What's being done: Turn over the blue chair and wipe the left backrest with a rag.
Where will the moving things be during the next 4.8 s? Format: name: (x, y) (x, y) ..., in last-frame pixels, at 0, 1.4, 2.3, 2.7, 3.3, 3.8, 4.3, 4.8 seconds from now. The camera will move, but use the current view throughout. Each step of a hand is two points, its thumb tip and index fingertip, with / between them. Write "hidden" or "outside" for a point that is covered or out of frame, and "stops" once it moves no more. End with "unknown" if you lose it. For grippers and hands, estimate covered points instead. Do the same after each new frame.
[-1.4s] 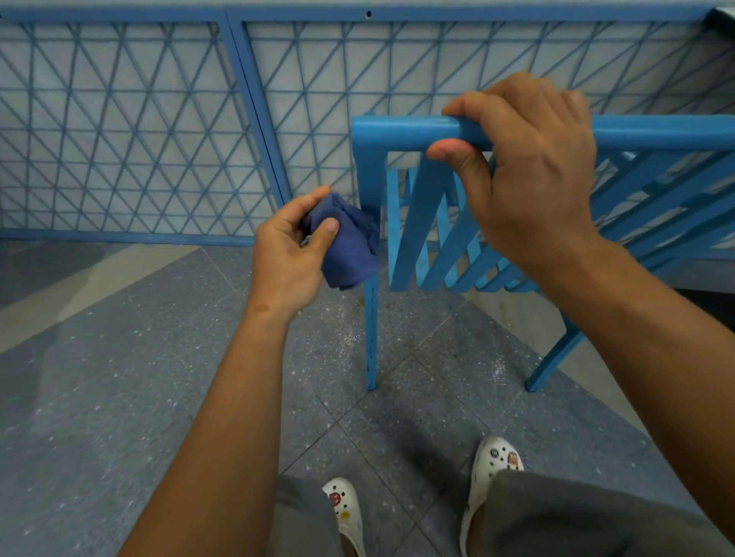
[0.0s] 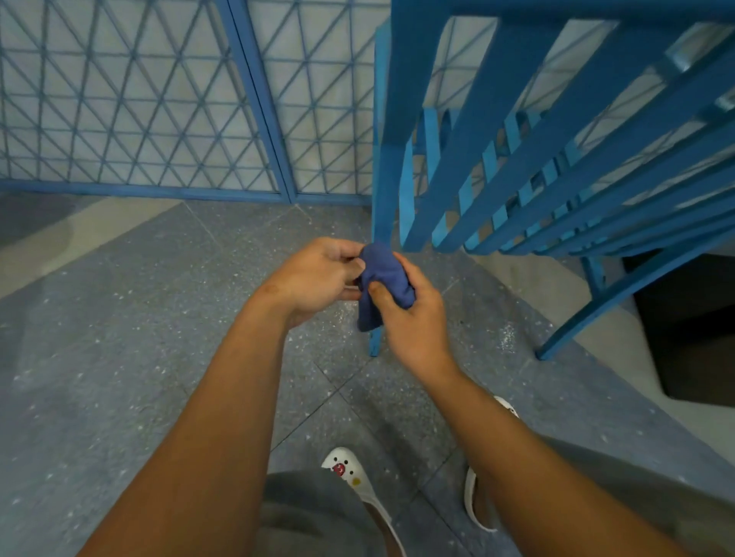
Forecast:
dark blue rag: (384, 283) (385, 307) (390, 300) (390, 283) (389, 298) (386, 296) (390, 288) (394, 289)
left hand: (361, 267)/(383, 267) (355, 237)/(364, 222) (381, 240)/(378, 232) (375, 241)/(373, 238) (376, 245)/(375, 236) (375, 242)/(376, 234) (373, 251)/(374, 243) (373, 267)/(369, 265)
right hand: (375, 286)/(383, 259) (398, 290)/(393, 296) (383, 283)/(387, 292) (383, 269)/(387, 278) (379, 282)/(385, 295) (377, 283)/(392, 279) (379, 278)/(391, 276) (383, 278)/(391, 273)

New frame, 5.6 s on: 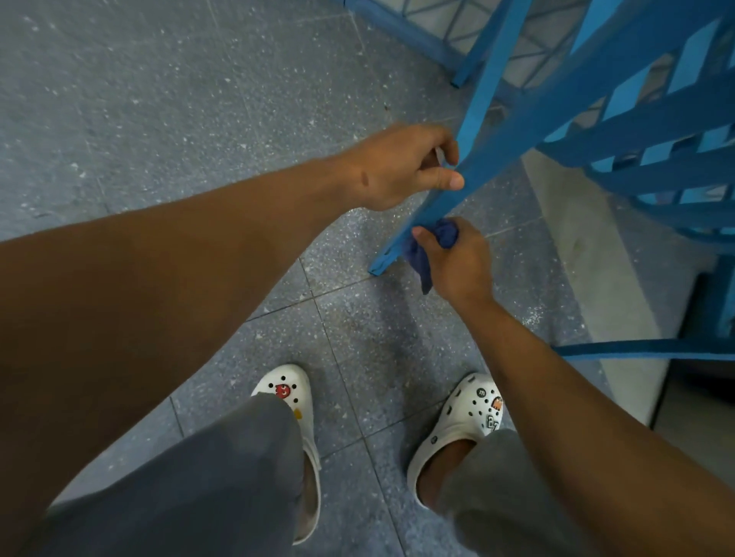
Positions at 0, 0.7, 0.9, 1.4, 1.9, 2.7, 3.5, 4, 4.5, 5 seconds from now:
dark blue rag: (428, 247) (437, 242) (430, 239) (437, 238) (418, 262) (365, 285) (368, 271) (372, 271) (381, 281) (383, 269)
left hand: (458, 184)/(449, 166) (439, 189)/(434, 172) (440, 189)/(436, 173) (441, 190)/(433, 192) (392, 220)/(396, 215) (370, 282)/(365, 274) (368, 266)/(369, 264) (370, 263)/(376, 269) (370, 217)/(380, 247) (404, 222)/(404, 237)
right hand: (419, 226)/(433, 232) (426, 242)/(441, 220) (418, 231)/(430, 222) (421, 229)/(434, 220) (410, 256)/(423, 249) (393, 280)/(397, 265) (393, 274)/(388, 252) (397, 277)/(387, 252) (385, 272)/(378, 280) (390, 258)/(383, 269)

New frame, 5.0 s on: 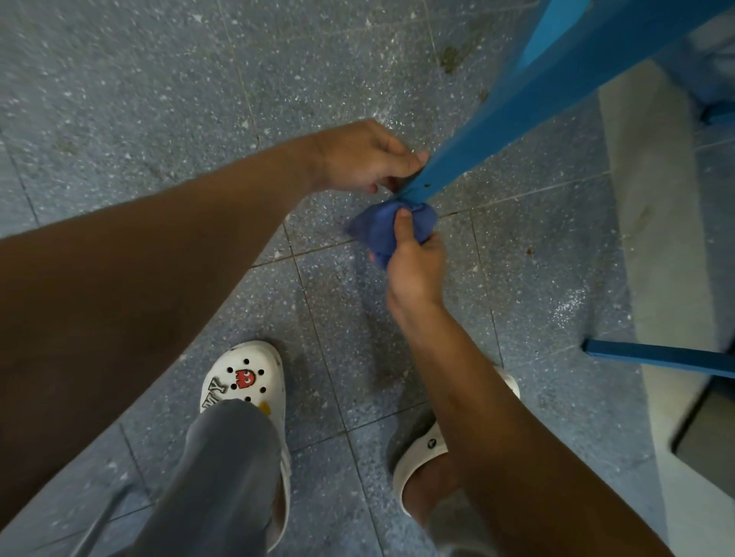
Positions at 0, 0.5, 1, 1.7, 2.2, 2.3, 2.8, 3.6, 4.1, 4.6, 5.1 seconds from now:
dark blue rag: (390, 227) (393, 223) (414, 211) (515, 136) hidden hidden hidden hidden hidden hidden hidden
left hand: (432, 157)/(427, 182) (436, 152)/(429, 179) (433, 149)/(428, 178) (496, 42)/(493, 126) unknown
right hand: (403, 211)/(391, 226) (406, 201)/(404, 214) (424, 193)/(433, 204) (563, 80)/(557, 120) unknown

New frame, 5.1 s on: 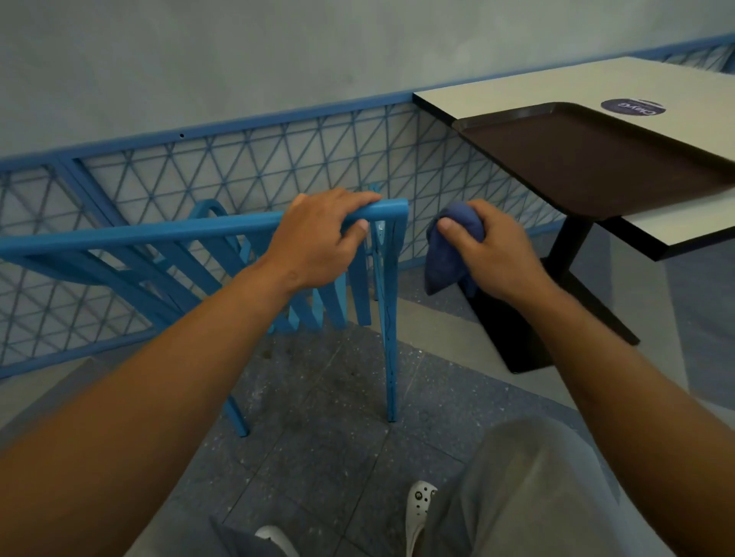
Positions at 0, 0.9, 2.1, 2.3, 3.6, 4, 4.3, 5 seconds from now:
blue slatted chair: (264, 281) (253, 289) (237, 294) (235, 292) (232, 293) (236, 295) (236, 292) (241, 288)
dark blue rag: (450, 246) (395, 262) (370, 313) (354, 297) (376, 317) (378, 316) (383, 317) (386, 325)
left hand: (364, 218)/(373, 191) (350, 229)/(373, 195) (334, 240)/(325, 225) (335, 239)/(326, 224) (337, 241)/(322, 224) (343, 237)/(330, 222) (349, 233)/(335, 217) (349, 230)/(336, 213)
right hand: (444, 222)/(451, 222) (393, 228)/(414, 239) (357, 291)/(369, 295) (340, 269)/(368, 270) (371, 292)/(380, 299) (371, 294)/(381, 300) (377, 298)/(386, 304) (379, 308)/(388, 314)

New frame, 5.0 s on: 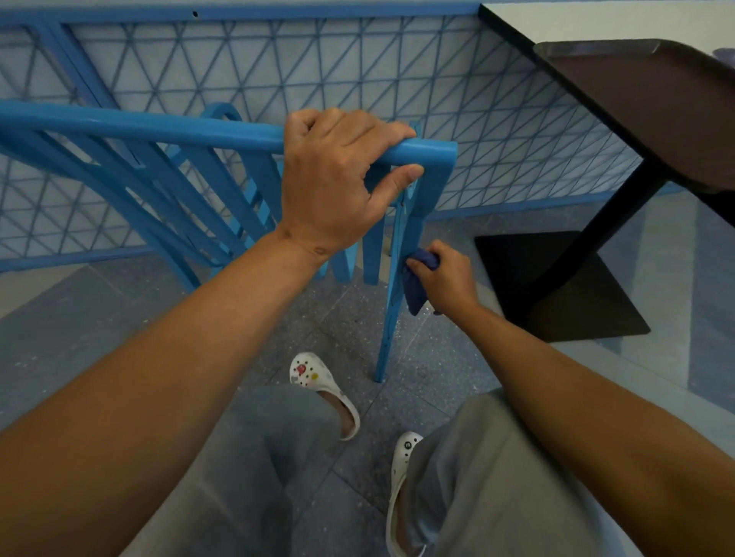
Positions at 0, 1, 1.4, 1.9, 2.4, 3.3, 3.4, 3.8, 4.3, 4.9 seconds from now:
blue slatted chair: (258, 212) (266, 212) (269, 212) (293, 214) stops
dark blue rag: (418, 278) (413, 282) (414, 272) (419, 277) (415, 277) (418, 276) (416, 273) (411, 304) (403, 312) (400, 311)
left hand: (419, 155)/(401, 130) (419, 154)/(403, 127) (424, 154)/(411, 125) (387, 223)/(389, 193) (378, 275)/(385, 267) (371, 261)/(366, 279) (370, 261)/(367, 277) (377, 272)/(375, 267) (383, 291)/(372, 263) (384, 297)/(372, 262)
right hand: (412, 258)/(422, 266) (403, 263)/(417, 267) (400, 254)/(421, 253) (411, 258)/(419, 257) (403, 259)/(423, 259) (403, 264)/(422, 260) (402, 259)/(424, 257) (394, 291)/(409, 284) (390, 296)/(410, 296) (387, 294)/(408, 294)

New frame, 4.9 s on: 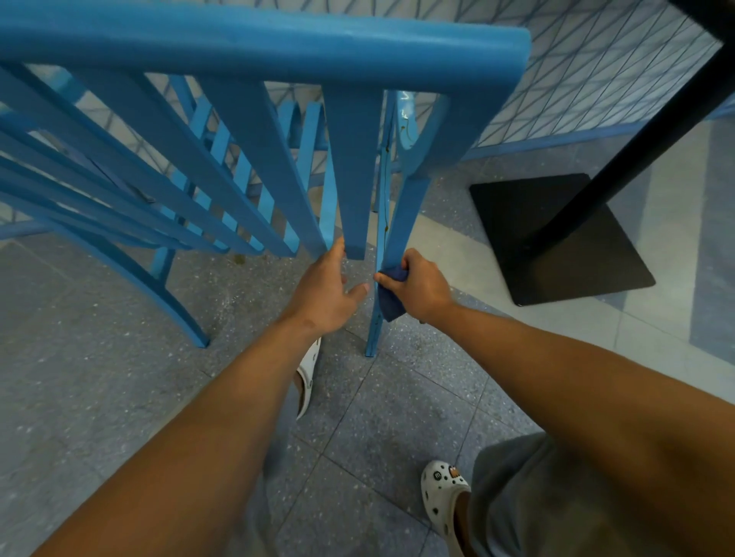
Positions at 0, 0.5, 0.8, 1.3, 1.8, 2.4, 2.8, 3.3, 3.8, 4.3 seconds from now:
dark blue rag: (392, 293) (396, 286) (398, 299) (392, 303) (408, 323) (385, 313) (395, 311) (368, 348) (381, 370) (369, 324)
left hand: (372, 282)/(354, 236) (362, 289)/(349, 232) (357, 301)/(343, 236) (358, 304)/(342, 239) (354, 307)/(343, 248) (341, 313)/(344, 285) (338, 318)/(340, 294) (361, 325)/(377, 332) (378, 351)/(377, 342) (374, 314)/(355, 303)
right hand: (375, 273)/(401, 271) (378, 272)/(401, 261) (377, 287)/(395, 276) (376, 291)/(396, 285) (402, 313)/(408, 305) (392, 295)/(398, 293) (400, 289)/(401, 285) (379, 327)/(374, 337) (389, 348)/(385, 352) (413, 331)/(407, 336)

